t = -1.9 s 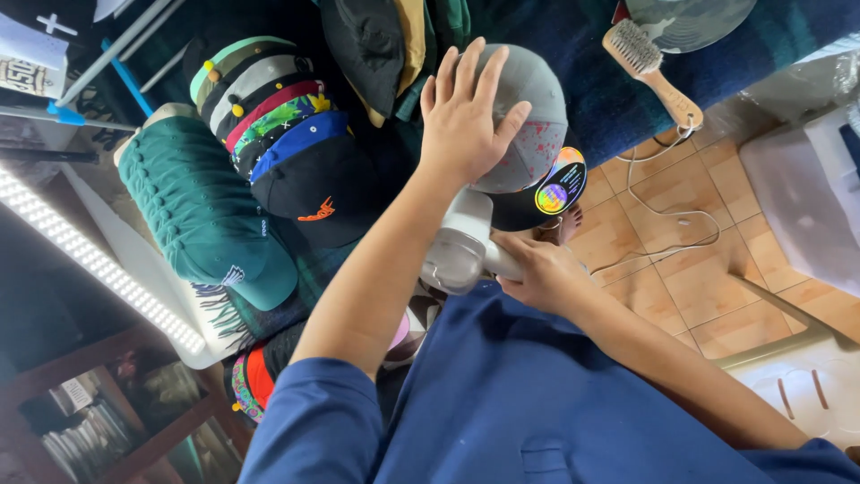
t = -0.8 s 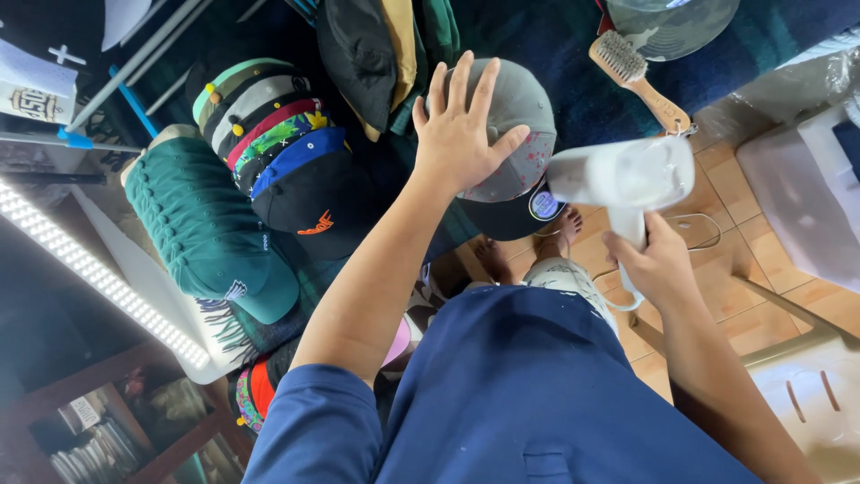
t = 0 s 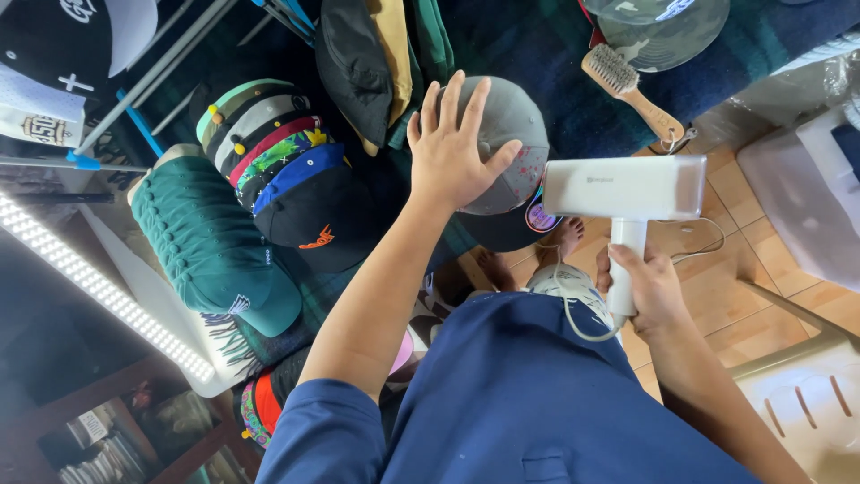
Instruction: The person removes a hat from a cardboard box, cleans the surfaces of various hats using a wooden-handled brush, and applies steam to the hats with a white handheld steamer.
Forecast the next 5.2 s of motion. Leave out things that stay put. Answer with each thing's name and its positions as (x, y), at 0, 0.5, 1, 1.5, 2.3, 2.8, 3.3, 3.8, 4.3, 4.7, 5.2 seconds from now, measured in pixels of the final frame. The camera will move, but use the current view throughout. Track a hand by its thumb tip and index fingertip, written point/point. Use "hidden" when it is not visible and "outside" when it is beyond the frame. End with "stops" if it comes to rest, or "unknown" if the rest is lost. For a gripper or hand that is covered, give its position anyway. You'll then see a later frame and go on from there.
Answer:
white handheld steamer: (623, 191) (632, 127) (624, 99) (616, 74) (615, 200) (615, 217) (565, 191) (490, 216) (462, 262) (505, 276) (486, 269)
left hand: (516, 143)/(486, 82) (501, 133)/(485, 91) (499, 137)/(485, 96) (492, 130)/(483, 96) (489, 131)/(480, 98) (492, 128)/(482, 95) (457, 162)/(446, 130) (492, 275)/(448, 213) (490, 295)/(520, 315) (538, 282)/(547, 281) (524, 267)/(552, 278)
right hand: (612, 249)/(613, 250) (627, 194)/(621, 185) (635, 160)/(620, 154) (630, 146)/(624, 132) (591, 261)/(595, 250) (583, 276)/(597, 266) (555, 262)/(559, 256) (500, 290)/(507, 270) (528, 287)/(503, 286) (444, 134)/(417, 123) (440, 136)/(421, 124)

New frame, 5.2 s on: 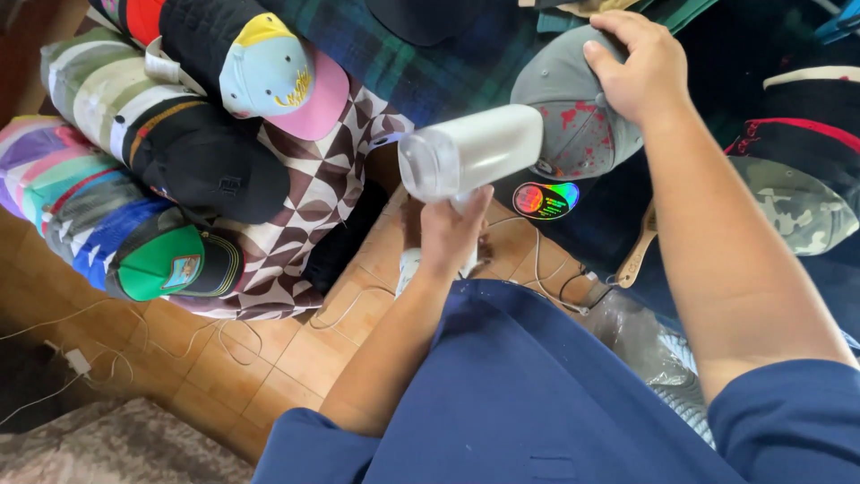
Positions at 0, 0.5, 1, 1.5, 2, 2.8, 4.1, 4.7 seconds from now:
white handheld steamer: (469, 153) (533, 144) (550, 140) (566, 65) (594, 45) (456, 136) (568, 250) (475, 196)
left hand: (487, 189)/(485, 220) (530, 195)/(498, 167) (539, 193)/(505, 122) (564, 134)/(501, 74) (579, 120)/(542, 63) (459, 155)/(462, 166) (546, 276)/(546, 225) (483, 230)/(470, 216)
right hand: (589, 46)/(594, 20) (601, 43)/(601, 16) (602, 39)/(601, 16) (631, 30)/(615, 26) (617, 37)/(613, 38) (631, 29)/(612, 25) stops

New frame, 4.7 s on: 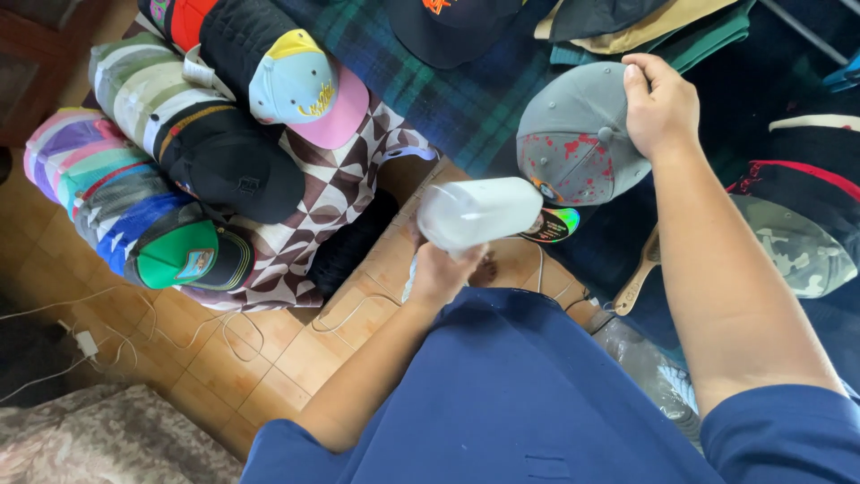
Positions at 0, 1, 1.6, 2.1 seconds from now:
white handheld steamer: (478, 214) (534, 10) outside outside
left hand: (483, 247)/(473, 233) (514, 39)/(501, 48) outside (582, 18)/outside
right hand: (632, 69)/(623, 64) (652, 74)/(654, 68) (671, 117)/(672, 99) (677, 115)/(669, 106)

